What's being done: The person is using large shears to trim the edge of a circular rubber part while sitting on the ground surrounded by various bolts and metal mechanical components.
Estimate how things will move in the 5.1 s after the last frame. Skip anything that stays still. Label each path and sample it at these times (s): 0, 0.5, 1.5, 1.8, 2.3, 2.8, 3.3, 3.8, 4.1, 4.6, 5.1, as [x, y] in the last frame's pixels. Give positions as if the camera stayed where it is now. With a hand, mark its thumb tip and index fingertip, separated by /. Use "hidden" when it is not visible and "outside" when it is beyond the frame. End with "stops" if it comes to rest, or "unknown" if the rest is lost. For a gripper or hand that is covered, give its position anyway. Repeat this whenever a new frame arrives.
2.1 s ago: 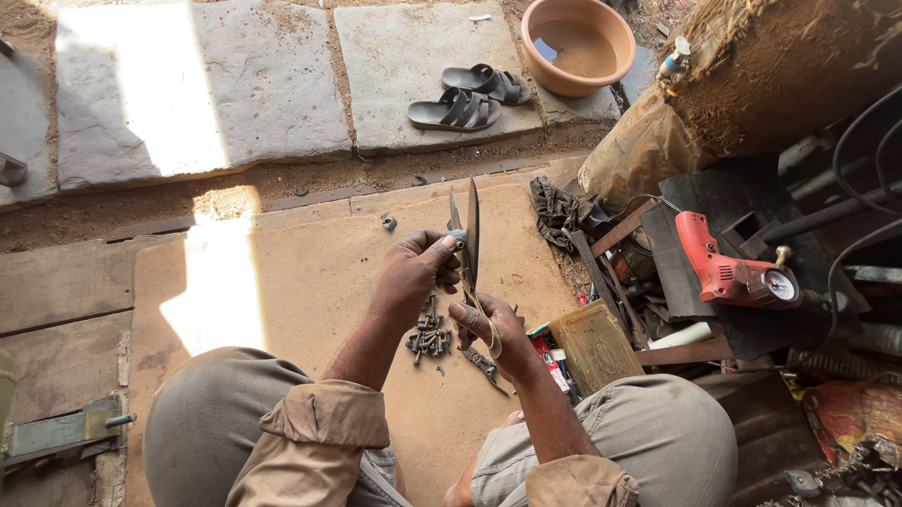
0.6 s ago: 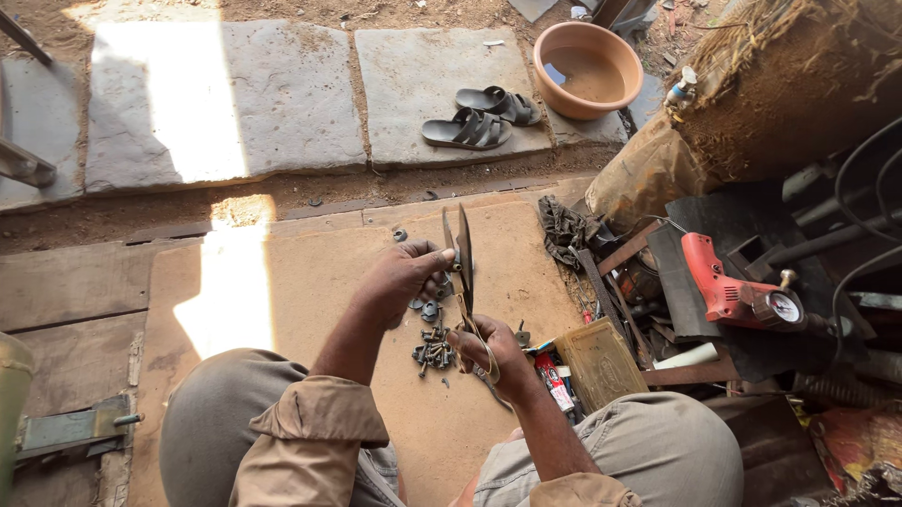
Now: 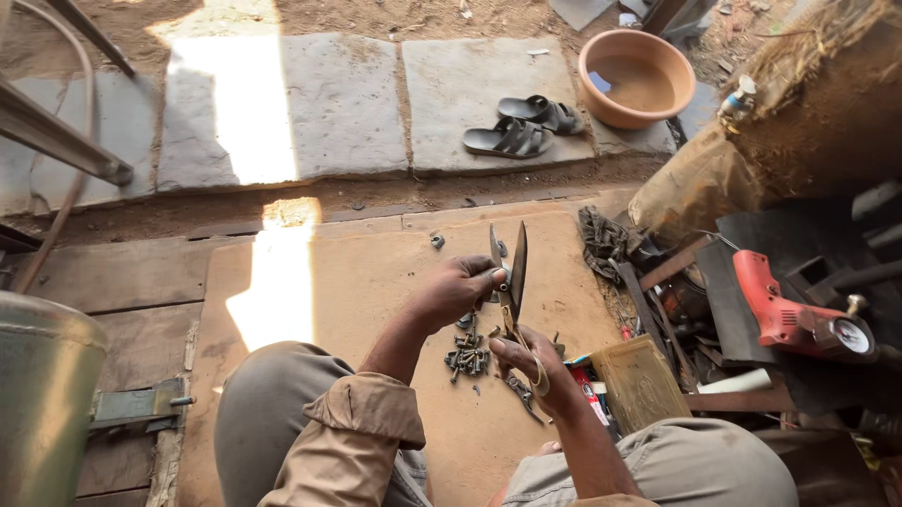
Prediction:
round rubber valve piece: [502, 275] [499, 267] [503, 275] [517, 266] [519, 262] [511, 276] [507, 268] [511, 265] [504, 275] stops
left hand: [504, 271]/[508, 280] [497, 261]/[497, 281] [504, 269]/[503, 284] [510, 264]/[510, 270] [522, 277]/[518, 265] [518, 285]/[519, 277] [513, 279]/[513, 270] [511, 277]/[507, 267] [509, 283]/[500, 279] [506, 287]/[497, 288] [503, 278]/[500, 267]
right hand: [496, 344]/[492, 345] [495, 345]/[499, 352] [506, 348]/[511, 357] [508, 334]/[512, 345] [507, 331]/[505, 337] [506, 332]/[498, 342] stops

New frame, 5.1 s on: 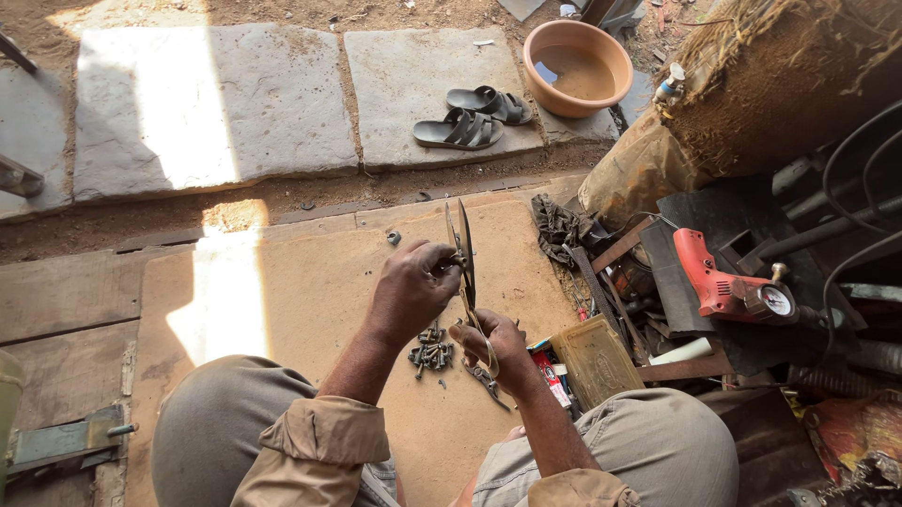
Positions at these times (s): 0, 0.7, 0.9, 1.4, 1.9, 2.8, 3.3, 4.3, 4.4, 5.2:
large brass-handled shears: [467, 292] [468, 294] [464, 293] [470, 296] [466, 284] [567, 260] [604, 253] [593, 259] [589, 260] [534, 255]
round rubber valve piece: hidden hidden hidden hidden hidden [524, 330] [524, 330] [518, 325] [515, 326] [499, 224]
left hand: [457, 267]/[453, 256] [457, 273]/[455, 273] [454, 269]/[452, 266] [459, 275]/[455, 280] [451, 266]/[452, 255] [432, 347]/[426, 343] [469, 348]/[474, 340] [511, 352]/[521, 352] [508, 349]/[511, 350] [461, 224]/[465, 235]
right hand: [453, 328]/[461, 336] [457, 331]/[461, 338] [454, 332]/[462, 340] [450, 333]/[459, 336] [466, 325]/[470, 332] [549, 277]/[548, 291] [586, 268]/[579, 287] [578, 273]/[571, 290] [575, 274]/[568, 291] [519, 269]/[514, 286]

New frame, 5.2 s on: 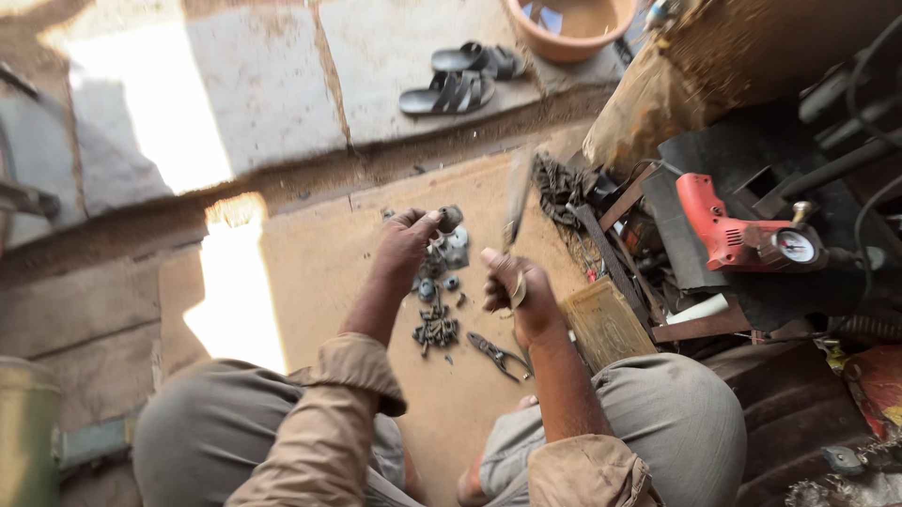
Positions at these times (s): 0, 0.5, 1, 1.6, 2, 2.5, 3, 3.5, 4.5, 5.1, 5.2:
large brass-handled shears: [509, 239] [431, 276] [426, 279] [431, 273] [432, 283] [433, 277] [431, 281] [439, 273] [426, 276] stops
round rubber valve piece: [448, 218] [363, 240] [361, 252] [366, 247] [368, 261] [360, 253] [359, 263] [374, 250] [350, 253] [364, 264] [359, 264]
left hand: [435, 211]/[441, 221] [389, 217]/[398, 224] [409, 232]/[414, 236] [412, 227]/[423, 238] [416, 237]/[425, 247] [409, 231]/[417, 243] [407, 241]/[415, 248] [413, 235]/[426, 248] [401, 234]/[409, 246] [412, 241]/[417, 247] [407, 240]/[413, 245]
right hand: [492, 256]/[492, 272] [432, 304]/[423, 321] [430, 300]/[416, 318] [420, 313]/[427, 318] [428, 311]/[430, 324] [421, 320]/[431, 325] [422, 322]/[429, 327] [421, 307]/[426, 310] [418, 317]/[426, 321] stops

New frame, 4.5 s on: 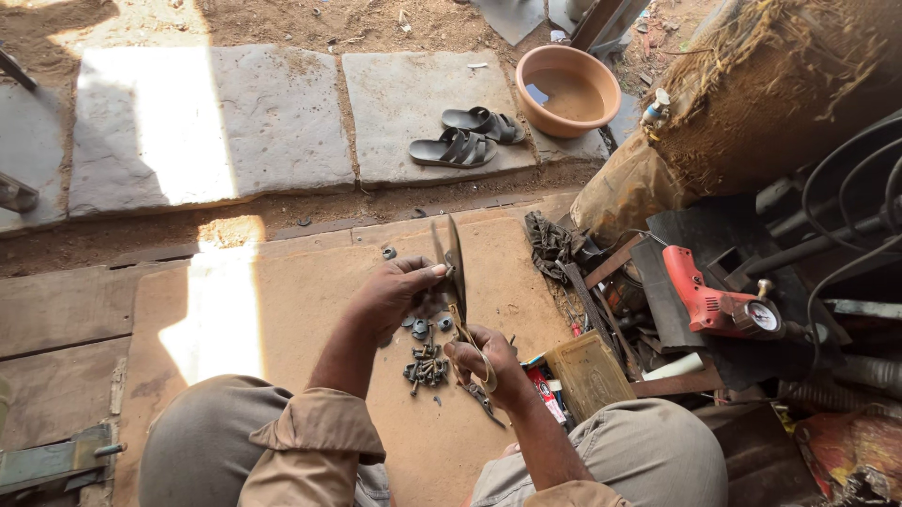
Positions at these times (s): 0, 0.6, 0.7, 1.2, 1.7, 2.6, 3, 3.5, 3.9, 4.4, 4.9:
round rubber valve piece: [447, 272] [457, 283] [453, 282] [451, 276] [463, 284] [450, 282] [454, 285] [449, 273] [462, 270] [461, 279] [451, 271]
left hand: [442, 268]/[446, 280] [450, 276]/[452, 281] [446, 274]/[449, 280] [444, 268]/[448, 280] [459, 275]/[465, 287] [446, 275]/[449, 282] [450, 281]/[455, 285] [440, 266]/[444, 279] [457, 266]/[463, 279] [458, 273]/[464, 285] [448, 264]/[447, 282]

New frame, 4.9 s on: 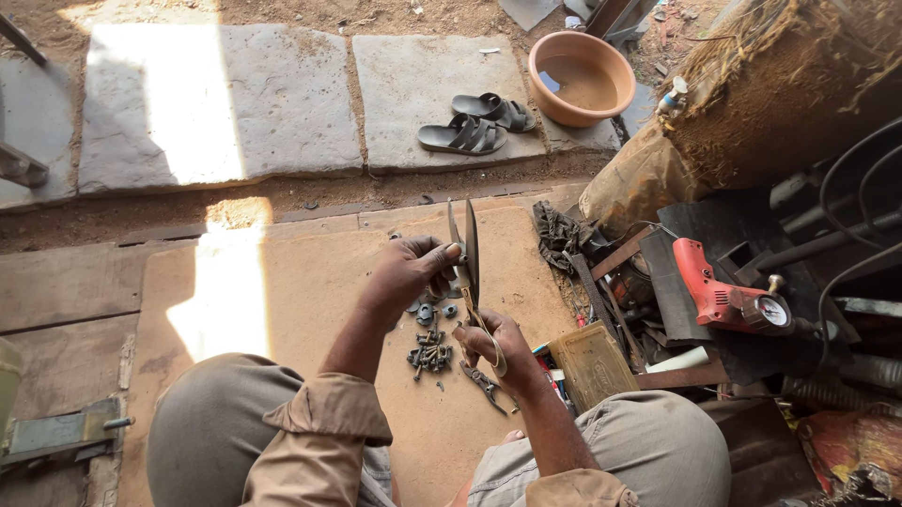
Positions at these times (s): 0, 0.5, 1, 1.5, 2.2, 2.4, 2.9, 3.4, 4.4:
round rubber valve piece: [458, 253] [473, 250] [472, 265] [466, 254] [459, 253] [451, 261] [456, 273] [445, 273] [453, 265]
left hand: [456, 246]/[454, 265] [473, 259]/[467, 243] [482, 269]/[481, 260] [471, 260]/[469, 249] [464, 267]/[456, 257] [453, 267]/[448, 258] [461, 277]/[459, 268] [448, 274]/[448, 268] [453, 276]/[452, 270]
right hand: [461, 334]/[464, 336] [464, 324]/[464, 331] [464, 323]/[457, 326] [468, 323]/[461, 325] [456, 325]/[456, 329] [449, 329]/[449, 333] stops

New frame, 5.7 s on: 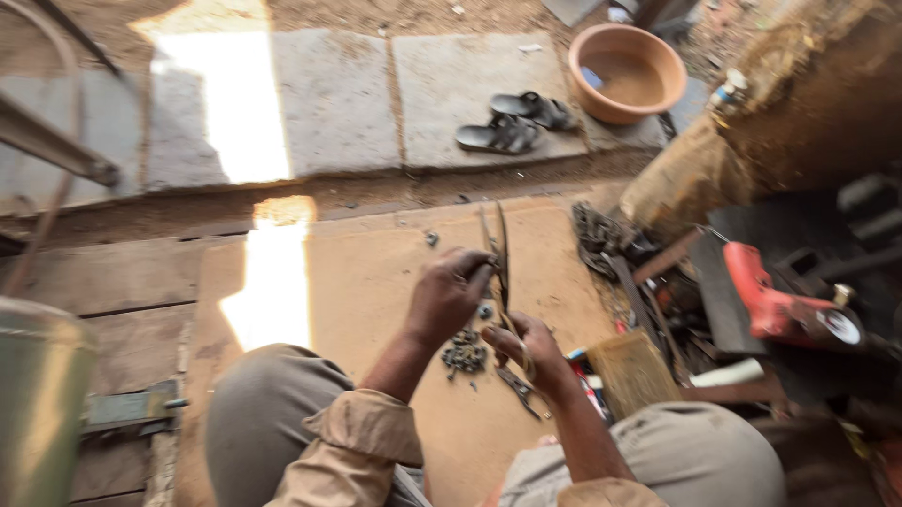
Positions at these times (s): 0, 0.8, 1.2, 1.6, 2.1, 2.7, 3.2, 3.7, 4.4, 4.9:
large brass-handled shears: [500, 296] [496, 287] [496, 286] [497, 284] [499, 286] [504, 280] [598, 269] [682, 285] [664, 272] [585, 268]
round rubber piece with stem: [564, 344] [564, 344] [564, 344] [564, 344] [564, 344] [564, 344] [564, 344] [564, 344] [549, 306] [547, 243]
left hand: [488, 267]/[489, 260] [481, 262]/[482, 256] [484, 259]/[487, 254] [487, 259]/[490, 253] [490, 270]/[491, 263] [463, 252]/[463, 243] [468, 337]/[462, 331] [526, 368]/[532, 360] [531, 318]/[532, 310] [495, 244]/[498, 246]
right hand: [485, 332]/[492, 337] [488, 324]/[487, 324] [480, 319]/[486, 324] [487, 315]/[487, 323] [487, 316]/[487, 325] [493, 314]/[494, 319] [578, 295]/[580, 308] [662, 304]/[655, 324] [642, 290]/[635, 308] [574, 293]/[561, 308]

